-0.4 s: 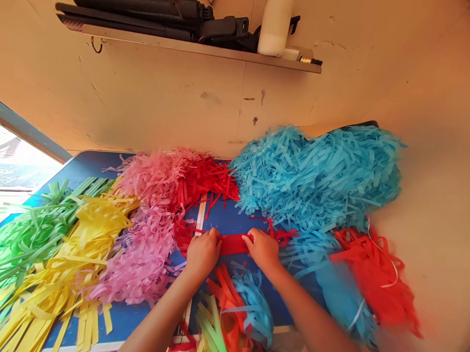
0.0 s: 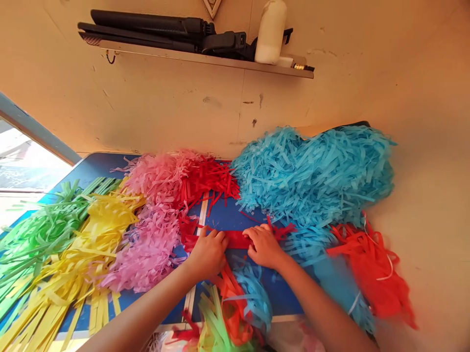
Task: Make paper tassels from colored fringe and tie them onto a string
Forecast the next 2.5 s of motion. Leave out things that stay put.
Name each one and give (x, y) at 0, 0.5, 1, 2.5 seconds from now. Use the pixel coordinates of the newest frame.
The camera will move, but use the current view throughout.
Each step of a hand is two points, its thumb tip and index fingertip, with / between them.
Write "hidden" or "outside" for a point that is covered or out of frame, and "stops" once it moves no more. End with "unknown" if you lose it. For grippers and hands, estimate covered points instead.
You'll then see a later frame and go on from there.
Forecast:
left hand: (226, 252)/(228, 244) (221, 247)/(228, 239) (222, 238)/(225, 240) (227, 239)/(229, 242)

